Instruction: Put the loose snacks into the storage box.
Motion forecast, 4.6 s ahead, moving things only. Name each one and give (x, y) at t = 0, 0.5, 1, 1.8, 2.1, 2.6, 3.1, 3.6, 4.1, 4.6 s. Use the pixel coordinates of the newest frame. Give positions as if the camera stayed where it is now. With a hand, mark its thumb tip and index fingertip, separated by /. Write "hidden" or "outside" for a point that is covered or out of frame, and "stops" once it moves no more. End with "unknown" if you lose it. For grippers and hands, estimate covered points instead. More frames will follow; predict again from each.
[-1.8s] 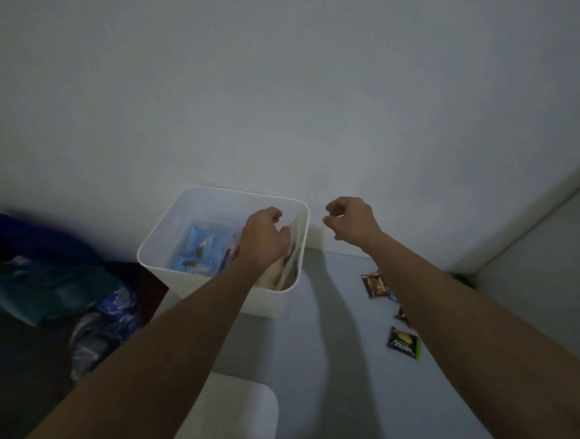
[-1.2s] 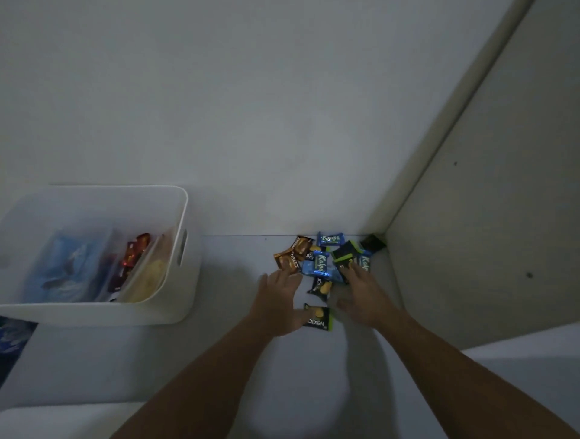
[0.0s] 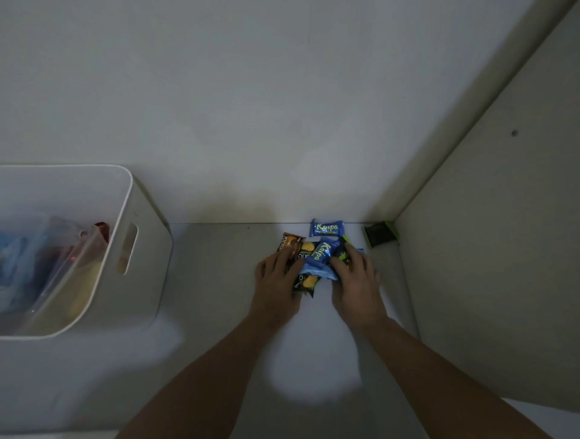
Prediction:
bunch of brown and black snack packets: (288, 253) (287, 264) (292, 275) (241, 275) (159, 236) (29, 239) hidden hidden hidden hidden
bunch of black and green snack packets: (343, 254) (342, 267) (360, 269) (292, 237) (190, 202) outside hidden hidden hidden hidden
light blue snack packet: (318, 270) (315, 278) (322, 297) (263, 293) (242, 291) (242, 291) (242, 291) (242, 291) (226, 279) (279, 240)
bunch of blue and dark green snack packets: (324, 251) (324, 251) (324, 251) (324, 251) (324, 251) (324, 251) (324, 251) (324, 251) (324, 251) (337, 259)
left hand: (299, 286)/(303, 262) (321, 326)/(301, 273) (292, 301)/(302, 289) (217, 272)/(228, 277) (87, 237)/(110, 222) outside outside (239, 274)/(229, 243) (284, 301)/(254, 261) (310, 270)/(317, 232)
right hand: (336, 286)/(332, 265) (335, 291)/(341, 256) (351, 299)/(344, 268) (292, 249)/(279, 222) (191, 216)/(175, 184) outside (86, 189)/(99, 184) (289, 243)/(294, 241) (323, 297)/(363, 260) (343, 255)/(355, 228)

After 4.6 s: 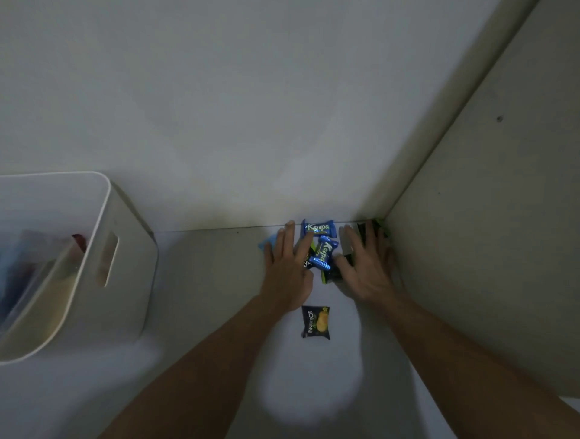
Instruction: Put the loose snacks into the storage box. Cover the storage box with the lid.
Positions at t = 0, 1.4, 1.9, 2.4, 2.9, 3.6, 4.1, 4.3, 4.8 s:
bunch of blue and black-yellow snack packets: (314, 241) (303, 316) (256, 270) (14, 204) (44, 279) (44, 279) hidden hidden hidden
bunch of blue and dark green snack packets: (330, 258) (352, 297) (314, 244) (69, 158) (40, 220) (46, 267) stops
left hand: (303, 271)/(308, 232) (306, 327)/(300, 325) (259, 286)/(254, 282) outside outside outside outside outside outside
right hand: (335, 254)/(346, 226) (357, 315)/(356, 298) (318, 257)/(312, 255) (20, 169)/(7, 167) outside outside outside outside outside

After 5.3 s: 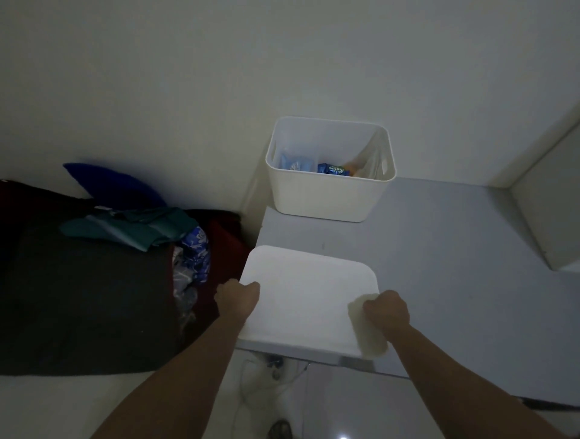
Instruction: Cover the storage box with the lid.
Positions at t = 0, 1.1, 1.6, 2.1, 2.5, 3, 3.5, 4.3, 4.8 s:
white box lid: (310, 301) (325, 162) (322, 164) (322, 165) (322, 165) (323, 164) (324, 161) (327, 158) (329, 153)
left hand: (255, 286)/(245, 294) (283, 133)/(280, 140) (281, 135)/(282, 139) (279, 132)/(270, 128) (280, 137)/(273, 133) (306, 144)/(292, 149) (322, 147)/(297, 136) (323, 148)/(298, 138) (301, 146)/(293, 145)
right hand: (369, 305)/(377, 306) (403, 151)/(398, 152) (393, 149)/(391, 152) (392, 150)/(391, 148) (391, 152)/(389, 151) (365, 157)/(367, 152) (356, 150)/(367, 142) (351, 154)/(364, 146) (353, 154)/(364, 156)

